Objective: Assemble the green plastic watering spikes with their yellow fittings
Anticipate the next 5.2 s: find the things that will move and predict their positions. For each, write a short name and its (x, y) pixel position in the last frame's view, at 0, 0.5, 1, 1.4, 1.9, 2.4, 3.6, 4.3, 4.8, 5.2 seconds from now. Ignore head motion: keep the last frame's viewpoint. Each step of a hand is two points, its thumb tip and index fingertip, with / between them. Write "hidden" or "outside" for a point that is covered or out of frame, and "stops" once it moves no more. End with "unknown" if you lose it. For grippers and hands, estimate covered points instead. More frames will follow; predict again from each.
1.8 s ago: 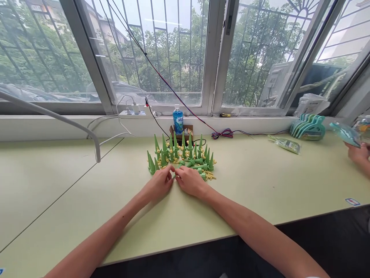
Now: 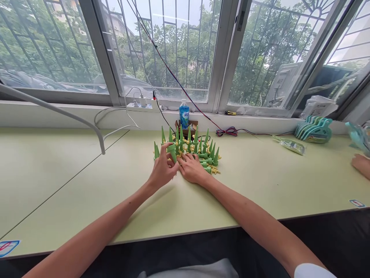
green plastic watering spike: (172, 153) (174, 156) (174, 156) (173, 155) (177, 158) (178, 160) (176, 160) (176, 162) (177, 161) (179, 156)
left hand: (178, 164)/(175, 145) (180, 162)/(177, 148) (181, 159)/(176, 147) (180, 159)/(176, 147) (182, 163)/(181, 150) (184, 166)/(184, 154) (182, 163)/(181, 154) (182, 166)/(181, 156) (182, 166)/(183, 156) (178, 151)/(177, 157)
right hand: (178, 165)/(177, 159) (180, 165)/(177, 166) (178, 165)/(177, 172) (188, 154)/(183, 152) (187, 155)/(183, 153) (187, 155)/(184, 155) (182, 158)/(181, 155) (184, 160)/(182, 164) (184, 159)/(188, 167) (187, 155)/(186, 161)

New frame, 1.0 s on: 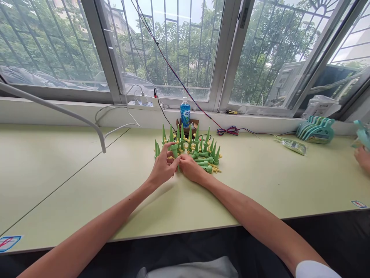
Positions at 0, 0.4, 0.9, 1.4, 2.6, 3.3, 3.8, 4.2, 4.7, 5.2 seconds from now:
green plastic watering spike: (175, 154) (174, 153) (178, 156) (180, 158) (178, 158) (178, 160) (179, 160) (181, 154) (178, 157) (181, 161)
left hand: (182, 157)/(177, 145) (181, 157)/(176, 145) (183, 161)/(181, 148) (184, 164)/(184, 153) (183, 162)/(181, 153) (183, 164)/(182, 155) (183, 164)/(183, 154) (178, 150)/(178, 155) (176, 150)/(179, 167) (183, 154)/(183, 163)
right hand: (178, 163)/(177, 171) (189, 153)/(184, 151) (188, 154)/(183, 151) (188, 153)/(185, 153) (183, 157)/(181, 153) (185, 158)/(183, 163) (185, 157)/(189, 165) (187, 153)/(187, 159) (185, 156)/(184, 161) (186, 156)/(188, 164)

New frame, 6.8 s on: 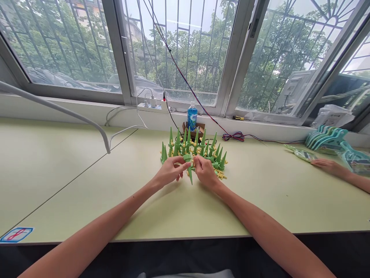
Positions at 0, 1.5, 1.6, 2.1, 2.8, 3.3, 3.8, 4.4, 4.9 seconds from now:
green plastic watering spike: (189, 167) (188, 161) (188, 161) (189, 160) (187, 161) (189, 167) (188, 161) (187, 159) (189, 162)
left hand: (193, 165)/(185, 170) (192, 163)/(186, 169) (192, 164)/(187, 168) (191, 165)/(191, 166) (189, 155)/(188, 173) (194, 166)/(184, 170) (192, 165)/(190, 162) (187, 153)/(188, 171) (191, 163)/(189, 167)

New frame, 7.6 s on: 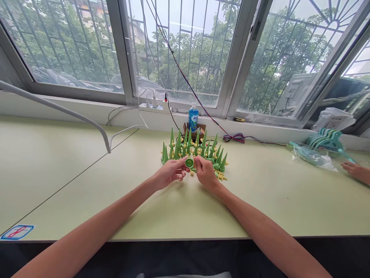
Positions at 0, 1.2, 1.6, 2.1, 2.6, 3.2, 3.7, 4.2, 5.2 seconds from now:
left hand: (189, 157)/(189, 168) (189, 155)/(189, 173) (190, 158)/(191, 171) (194, 168)/(189, 172) (190, 166)/(193, 164) (193, 168)/(184, 172) stops

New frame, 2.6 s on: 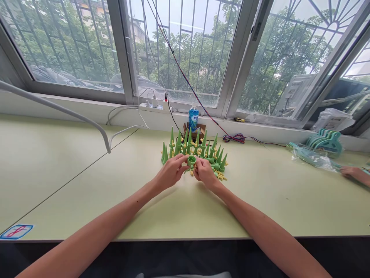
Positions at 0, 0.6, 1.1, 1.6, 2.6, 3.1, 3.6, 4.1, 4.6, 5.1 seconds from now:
green plastic watering spike: (191, 161) (190, 164) (191, 167) (190, 164) (191, 169) (188, 167) (187, 170) (187, 169) (183, 164) (181, 176)
small yellow valve fitting: hidden hidden (194, 162) (193, 162) (193, 162) (191, 160) (191, 161) (191, 162) (192, 160) (187, 173)
left hand: (190, 166)/(193, 164) (193, 168)/(184, 172) (195, 164)/(189, 170) (195, 168)/(185, 169) (194, 166)/(190, 168) (192, 161)/(191, 159) (193, 162)/(197, 164) (192, 163)/(194, 167) (190, 162)/(187, 156) (184, 171)/(183, 167)
right hand: (194, 155)/(197, 167) (194, 156)/(197, 168) (195, 157)/(197, 167) (196, 156)/(197, 168) (195, 157)/(198, 168) (193, 157)/(199, 168) (192, 158)/(197, 169) (194, 157)/(197, 168) (194, 157)/(196, 165) (190, 172)/(193, 172)

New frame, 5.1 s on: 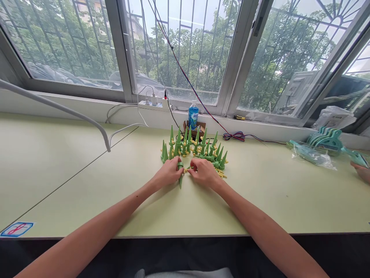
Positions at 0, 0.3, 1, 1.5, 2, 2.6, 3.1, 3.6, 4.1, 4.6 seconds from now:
small yellow valve fitting: (187, 171) (187, 170) (187, 170) (187, 163) (187, 163) (188, 160) stops
left hand: (184, 169)/(183, 165) (184, 168)/(183, 164) (183, 164)/(185, 163) (185, 164)/(186, 170) (187, 163)/(186, 167) (184, 162)/(186, 164) (182, 167)/(182, 166) (182, 161)/(182, 161) (182, 160)/(182, 160) (186, 161)/(185, 158)
right hand: (190, 170)/(193, 170) (190, 172)/(191, 170) (192, 168)/(192, 170) (189, 164)/(189, 167) (190, 162)/(190, 166) (191, 160)/(190, 164) (193, 160)/(192, 162) (194, 159)/(192, 163) (193, 159)/(191, 164) (191, 160)/(190, 165)

